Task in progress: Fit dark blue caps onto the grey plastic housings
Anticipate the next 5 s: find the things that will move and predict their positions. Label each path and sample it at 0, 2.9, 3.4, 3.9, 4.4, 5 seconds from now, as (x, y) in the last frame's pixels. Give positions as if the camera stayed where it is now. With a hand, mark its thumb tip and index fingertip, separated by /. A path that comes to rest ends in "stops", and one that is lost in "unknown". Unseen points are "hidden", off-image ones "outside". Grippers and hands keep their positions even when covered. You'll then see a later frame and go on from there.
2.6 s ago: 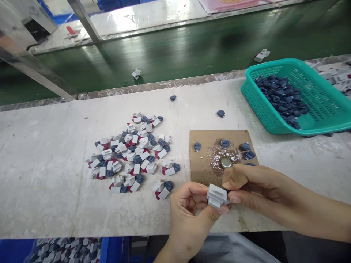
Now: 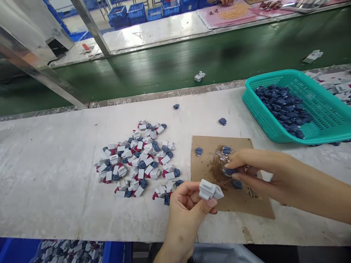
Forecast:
grey plastic housing: (210, 191) hidden hidden (167, 170) stops
dark blue cap: (229, 171) hidden hidden (167, 163) stops
grey plastic housing: (200, 76) (172, 89) (202, 172) (201, 183) (210, 185) (213, 189)
dark blue cap: hidden hidden hidden (342, 146) (240, 168) (237, 186)
left hand: (224, 194)/(209, 191) (158, 92)/(156, 103) (193, 171)/(183, 164) (199, 182)/(194, 180) (217, 191)/(205, 184) (222, 194)/(208, 192)
right hand: (233, 178)/(232, 180) (335, 133)/(326, 138) (330, 138)/(325, 142) outside/(339, 150) (245, 171)/(242, 176) (234, 188)/(246, 190)

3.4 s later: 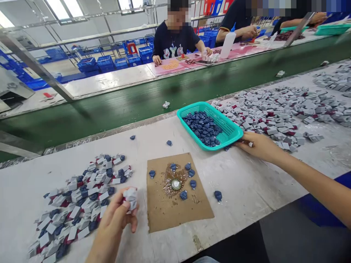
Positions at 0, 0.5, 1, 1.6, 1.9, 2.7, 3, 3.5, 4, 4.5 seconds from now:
grey plastic housing: (131, 198) (138, 207) (143, 207) (143, 209) (145, 213) (113, 234) (126, 209) stops
dark blue cap: hidden (237, 147) (173, 183) (156, 201) (155, 209) (124, 228) (132, 201) stops
grey plastic housing: (166, 105) (166, 105) (166, 105) (166, 105) (166, 105) (166, 105) (166, 105) (100, 112) (96, 194) (160, 216)
left hand: (137, 198)/(134, 193) (146, 205)/(146, 205) (153, 210)/(150, 206) (152, 211)/(151, 213) (156, 221)/(150, 218) (129, 244)/(126, 242) (95, 132)/(97, 132) (111, 122)/(107, 124) (103, 189)/(105, 189) (141, 221)/(141, 215)
right hand: (234, 142)/(234, 145) (241, 142)/(239, 150) (179, 184)/(180, 189) (160, 203)/(169, 202) (156, 215)/(171, 214) (125, 231)/(134, 230) (136, 207)/(133, 207) (204, 125)/(202, 126) (195, 122)/(195, 124) (176, 186)/(186, 188)

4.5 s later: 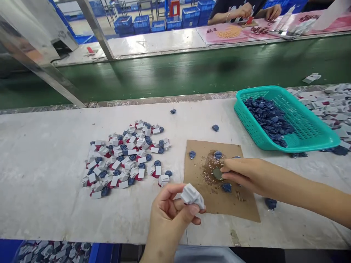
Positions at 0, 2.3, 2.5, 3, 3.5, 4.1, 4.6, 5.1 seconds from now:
grey plastic housing: (192, 196) (164, 181) hidden hidden hidden hidden hidden (163, 194)
dark blue cap: (223, 173) (167, 174) hidden hidden hidden hidden hidden hidden
grey plastic housing: (312, 77) (312, 77) (312, 77) (238, 84) (209, 87) (169, 176) (193, 183) (201, 188)
dark blue cap: hidden hidden hidden hidden hidden (247, 157) (222, 170) (216, 173)
right hand: (223, 174)/(235, 180) (168, 196)/(172, 194) (214, 167)/(217, 173) (273, 118)/(268, 123) (271, 116)/(265, 118) (245, 154)/(243, 152) (228, 172)/(216, 170) (220, 171)/(227, 178)

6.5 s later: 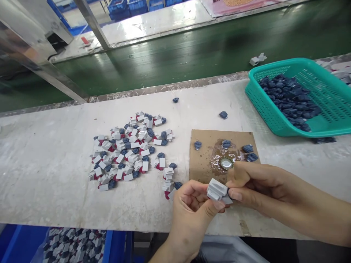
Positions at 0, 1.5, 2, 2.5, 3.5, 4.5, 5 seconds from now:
grey plastic housing: (219, 191) (169, 178) hidden hidden hidden hidden hidden
grey plastic housing: (258, 59) (258, 59) (258, 59) (205, 59) (208, 154) (192, 130) (193, 130)
left hand: (231, 195)/(214, 195) (164, 182)/(167, 160) (155, 124)/(154, 93) (195, 74)/(192, 69) (201, 128)/(196, 128) (187, 128)/(187, 122) (189, 128)/(189, 123)
right hand: (223, 197)/(242, 204) (172, 170)/(173, 178) unknown

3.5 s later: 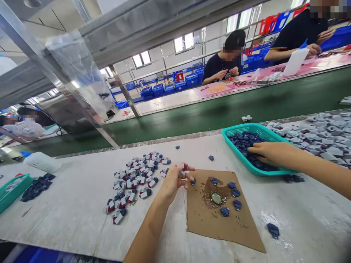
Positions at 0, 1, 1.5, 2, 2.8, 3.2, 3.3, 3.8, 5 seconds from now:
grey plastic housing: (183, 175) (181, 169) (182, 168) (183, 170) (186, 196) (183, 197) (181, 192) (184, 191) (154, 200)
dark blue cap: hidden hidden hidden (243, 153) (207, 190) (201, 187) (199, 186) (189, 182) (161, 200)
left hand: (187, 165)/(188, 165) (182, 165)/(185, 162) (183, 165)/(186, 163) (185, 167)/(188, 165) (193, 192)/(190, 201) (184, 195)/(190, 196) (186, 195)/(182, 189) (195, 199)/(187, 194) (153, 183)/(151, 178)
right hand: (256, 155)/(251, 154) (245, 152)/(253, 156) (246, 155)/(246, 156) (245, 153)/(249, 159) (216, 196)/(226, 204) (213, 195)/(225, 204) (213, 194)/(220, 202) (196, 195)/(201, 199) (164, 209)/(164, 207)

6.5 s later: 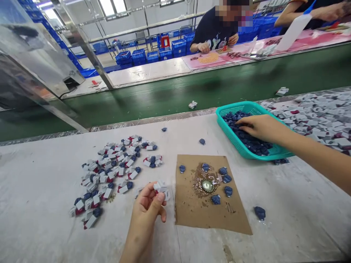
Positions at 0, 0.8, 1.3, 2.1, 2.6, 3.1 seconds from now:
grey plastic housing: (162, 191) (174, 204) (181, 206) (176, 195) (174, 191) (176, 200)
dark blue cap: hidden (206, 187) (199, 200) (200, 191) (197, 193) (191, 192)
left hand: (170, 189)/(165, 188) (185, 208)/(176, 209) (191, 213)/(183, 212) (179, 194)/(175, 185) (175, 198)/(172, 199) (189, 202)/(184, 198)
right hand: (239, 122)/(235, 125) (209, 184)/(215, 193) (197, 201)/(208, 208) (195, 197)/(204, 198) (195, 195)/(201, 200) (193, 191)/(200, 204)

